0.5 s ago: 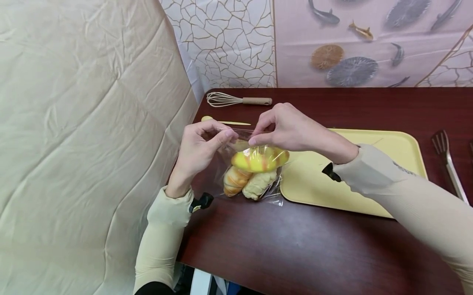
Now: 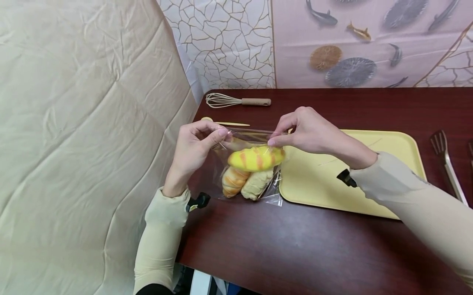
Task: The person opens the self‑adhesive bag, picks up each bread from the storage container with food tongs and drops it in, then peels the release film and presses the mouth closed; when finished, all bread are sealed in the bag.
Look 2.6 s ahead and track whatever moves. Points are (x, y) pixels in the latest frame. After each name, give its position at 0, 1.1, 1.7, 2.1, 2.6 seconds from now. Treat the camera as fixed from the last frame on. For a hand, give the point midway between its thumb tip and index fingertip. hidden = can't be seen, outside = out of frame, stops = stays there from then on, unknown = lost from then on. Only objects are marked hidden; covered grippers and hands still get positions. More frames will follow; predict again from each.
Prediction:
clear plastic bag of bread: (251, 166) (249, 165) (246, 166) (245, 171) (242, 172)
left hand: (232, 133) (226, 129) (223, 128) (226, 134) (225, 135)
right hand: (273, 145) (292, 136) (286, 133) (280, 136) (276, 138)

